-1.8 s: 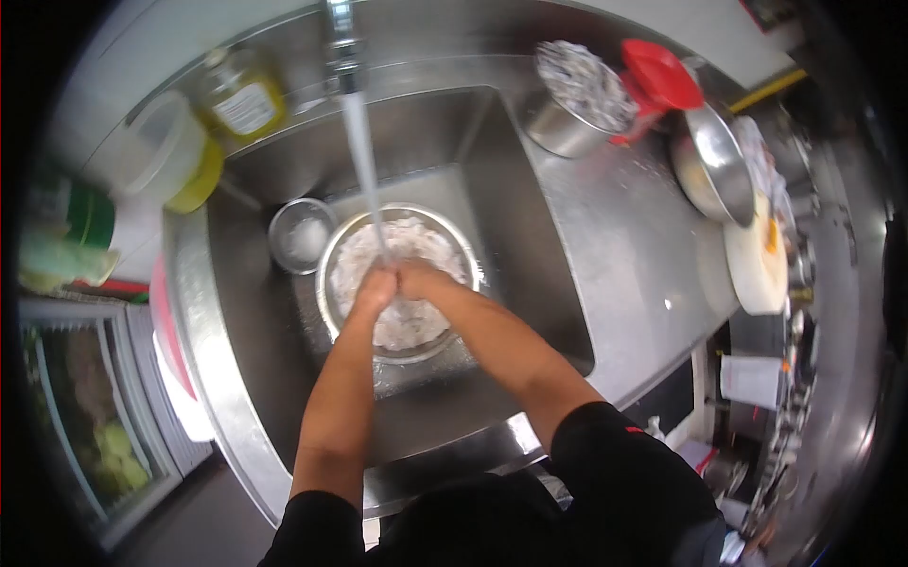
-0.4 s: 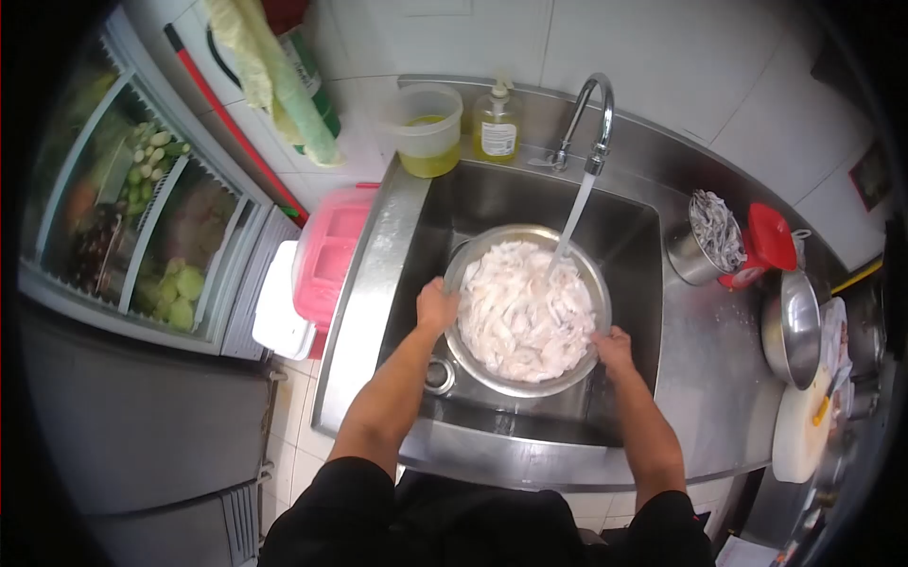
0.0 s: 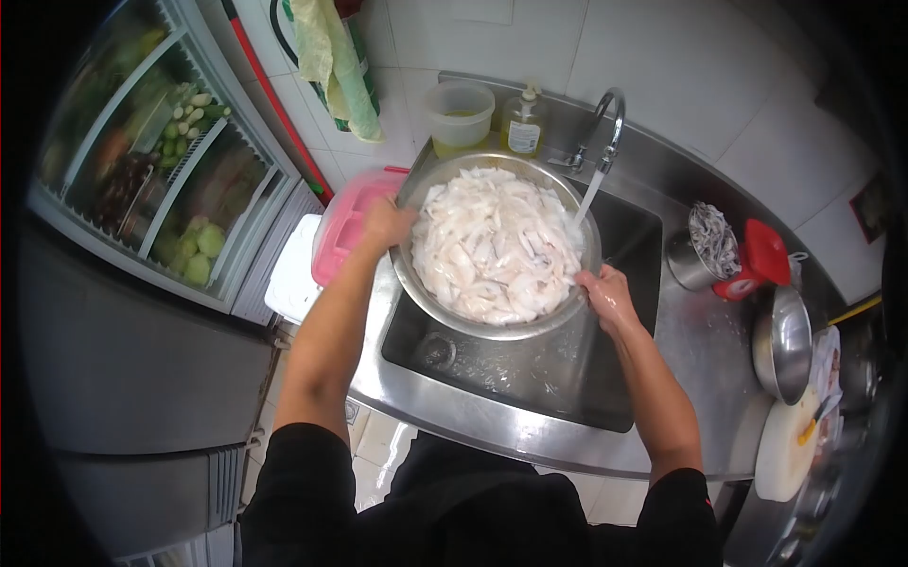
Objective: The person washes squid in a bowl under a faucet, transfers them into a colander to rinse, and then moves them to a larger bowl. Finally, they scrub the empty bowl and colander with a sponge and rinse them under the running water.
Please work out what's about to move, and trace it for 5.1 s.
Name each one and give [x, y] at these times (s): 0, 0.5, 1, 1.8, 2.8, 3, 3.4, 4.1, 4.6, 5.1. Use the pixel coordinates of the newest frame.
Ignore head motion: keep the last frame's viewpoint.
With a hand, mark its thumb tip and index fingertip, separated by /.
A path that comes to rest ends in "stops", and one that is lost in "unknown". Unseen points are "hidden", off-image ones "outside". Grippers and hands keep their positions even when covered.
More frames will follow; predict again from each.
perforated steel colander: [495, 245] [469, 231] [465, 231] [458, 228] [447, 221] [453, 223] [434, 220] [458, 230] [453, 226] [444, 223]
pile of white squid strips: [495, 245] [470, 232] [466, 232] [461, 230] [450, 223] [455, 226] [436, 222] [460, 231] [455, 228] [447, 225]
left hand: [412, 212]/[402, 204] [392, 200]/[381, 190] [389, 199]/[383, 193] [388, 203]/[384, 196] [385, 200]/[382, 190] [388, 198]/[386, 188] [373, 198]/[367, 189] [389, 202]/[383, 202] [391, 199]/[389, 196] [393, 195]/[386, 190]
right hand: [576, 275]/[578, 275] [544, 253]/[545, 251] [568, 198]/[561, 202] [594, 252]/[603, 241] [668, 312]/[677, 301] [710, 335]/[725, 331] [702, 303]/[725, 298] [544, 192]/[553, 179] [586, 243]/[574, 248] [713, 314]/[734, 316]

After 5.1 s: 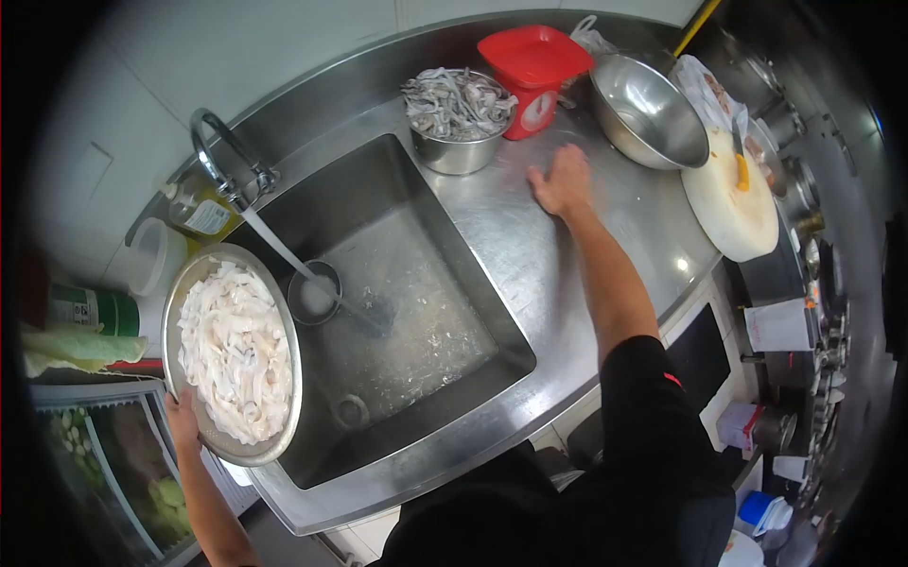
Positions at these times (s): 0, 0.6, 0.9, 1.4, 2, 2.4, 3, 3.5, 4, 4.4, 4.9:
perforated steel colander: [233, 354] [229, 353] [227, 352] [229, 351] [232, 351] [229, 350] [247, 351] [245, 351] [247, 351] [233, 360] [275, 359]
pile of white squid strips: [236, 353] [231, 352] [228, 349] [232, 348] [234, 348] [232, 348] [248, 349] [248, 350] [247, 351] [235, 360] [274, 358]
left hand: [183, 388]/[181, 382] [185, 389]/[179, 384] [185, 388]/[184, 381] [183, 387]/[179, 376] [185, 386]/[183, 378] [182, 385]/[181, 377] [187, 388]/[187, 381] [186, 389]/[185, 383] [188, 391]/[188, 388] [186, 387]/[185, 381] [212, 390]/[211, 380]
right hand: [532, 168]/[560, 146] [598, 205]/[627, 190] [475, 229]/[501, 192] [652, 265]/[688, 265] [643, 268]/[681, 267] [490, 272]/[535, 228] [536, 353]/[570, 281] [289, 250]/[287, 256] [259, 156]/[256, 170] [263, 300]/[285, 288] [337, 293]/[344, 278]

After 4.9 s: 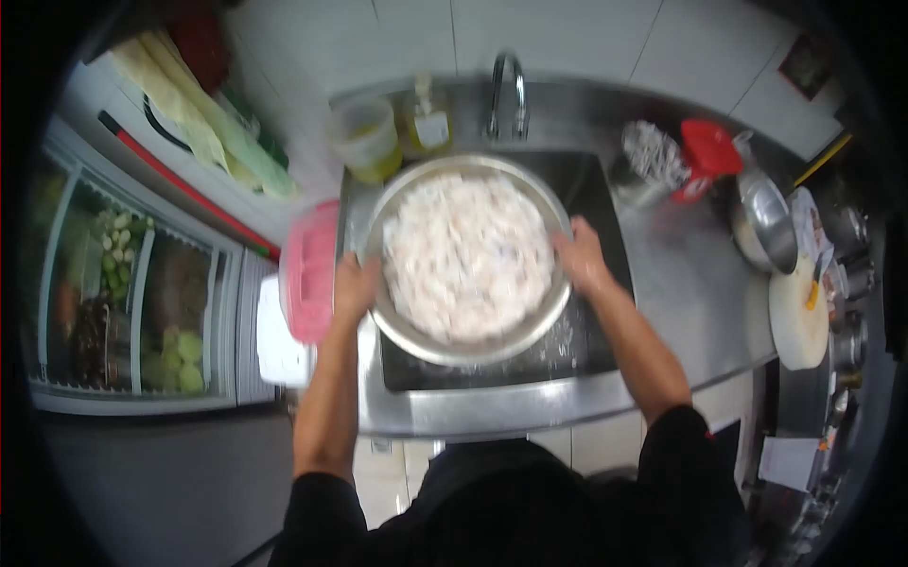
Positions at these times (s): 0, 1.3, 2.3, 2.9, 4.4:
perforated steel colander: [467, 259] [399, 258] [382, 256] [385, 257] [392, 278]
pile of white squid strips: [467, 258] [402, 257] [384, 255] [389, 259] [394, 277]
left hand: [376, 257]/[373, 250] [320, 261]/[313, 260] [319, 261]/[304, 265] [318, 259]/[302, 268] [319, 261]/[311, 278]
right hand: [554, 234]/[556, 228] [516, 249]/[536, 226] [665, 292]/[684, 279] [665, 292]/[683, 279] [494, 294]/[495, 290]

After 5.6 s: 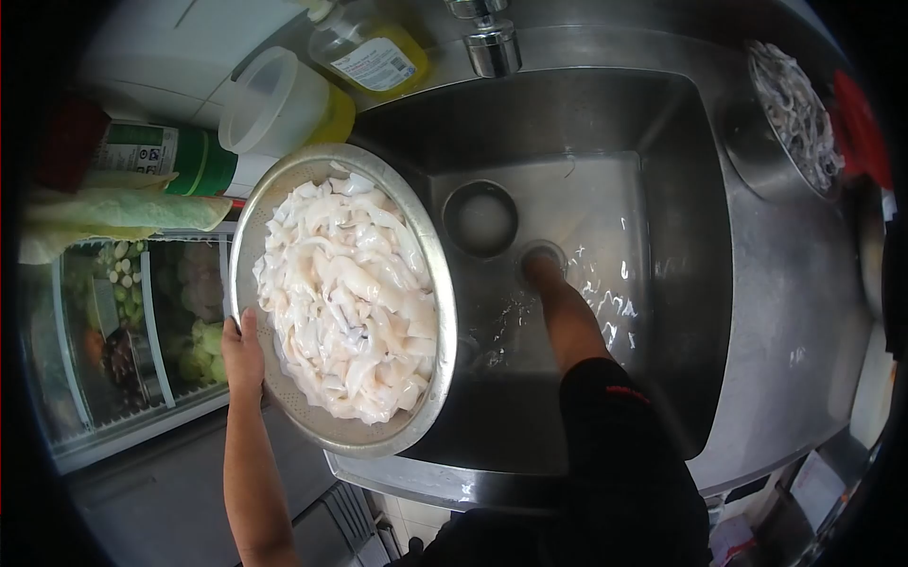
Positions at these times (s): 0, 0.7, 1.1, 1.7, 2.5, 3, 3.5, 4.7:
perforated steel colander: [342, 299] [351, 296] [350, 296] [350, 295] [327, 279] [333, 271] [339, 273] [343, 275]
pile of white squid strips: [346, 298] [353, 293] [352, 294] [351, 293] [329, 276] [336, 271] [345, 273] [347, 272]
left hand: [249, 308]/[255, 321] [247, 310]/[253, 321] [248, 308]/[254, 318] [247, 310]/[250, 324] [254, 308]/[248, 304] [252, 302]/[250, 301] stops
right hand: [526, 263]/[527, 261] [540, 317]/[539, 314] [502, 272]/[522, 272] [446, 339]/[449, 330] [538, 330]/[539, 296] [713, 369]/[743, 334] [687, 278]/[729, 222] [726, 288]/[771, 257]

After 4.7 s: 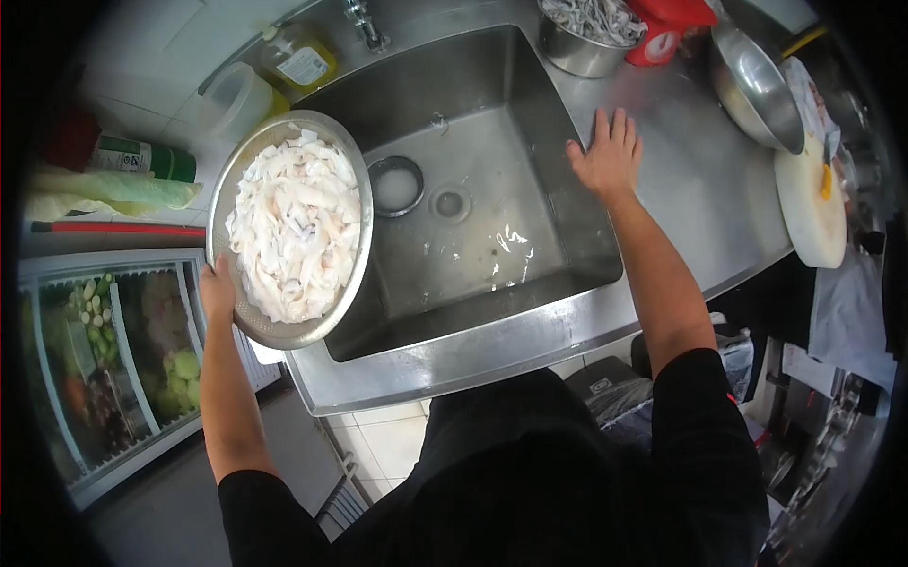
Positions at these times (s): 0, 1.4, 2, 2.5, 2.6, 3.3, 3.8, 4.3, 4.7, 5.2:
pile of white squid strips: [292, 227] [276, 230] [277, 231] [277, 230] [277, 231] [277, 231] [291, 230] [298, 221] [309, 218] [304, 223]
large steel mixing bowl: [756, 89] [756, 89] [756, 89] [756, 89] [756, 89] [756, 89] [756, 89] [734, 150] [675, 198] [471, 266]
left hand: [222, 255]/[220, 266] [220, 252]/[214, 265] [219, 251]/[214, 265] [220, 252]/[210, 263] [220, 252]/[210, 262] [217, 256]/[207, 266] [216, 254]/[211, 264] [218, 253]/[214, 259] [216, 251]/[213, 247] [214, 255]/[215, 257]

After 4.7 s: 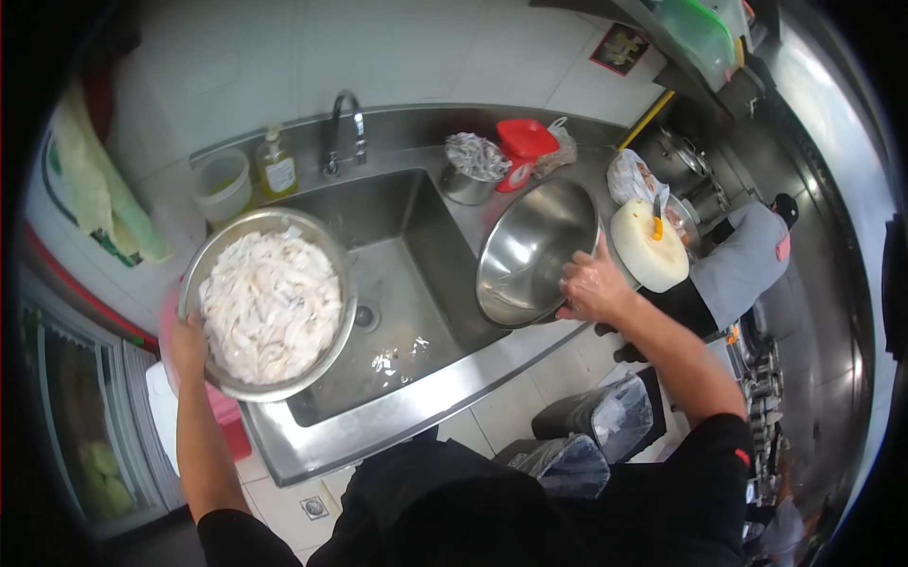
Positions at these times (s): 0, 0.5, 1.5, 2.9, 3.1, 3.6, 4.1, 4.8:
perforated steel colander: [267, 303] [268, 304] [267, 303] [386, 232] [439, 225] [375, 170] [342, 149] [163, 334]
pile of white squid strips: [270, 305] [272, 305] [272, 307] [379, 262] [413, 292] [411, 345] [422, 319] [360, 305]
large steel mixing bowl: [538, 252] [480, 262] [417, 299] stops
left hand: [191, 311]/[182, 311] [191, 313]/[184, 320] [191, 316]/[184, 323] [346, 153]/[335, 138] [405, 180]/[396, 169] [276, 67]/[258, 50] [204, 104]/[186, 102] [109, 360]/[106, 363]
right hand: [565, 317]/[573, 293] [506, 323]/[523, 282] [359, 301]/[374, 274] [505, 262]/[476, 283] [493, 255]/[501, 279] [453, 276]/[491, 236] [394, 328]/[406, 307] [265, 319]/[274, 298]

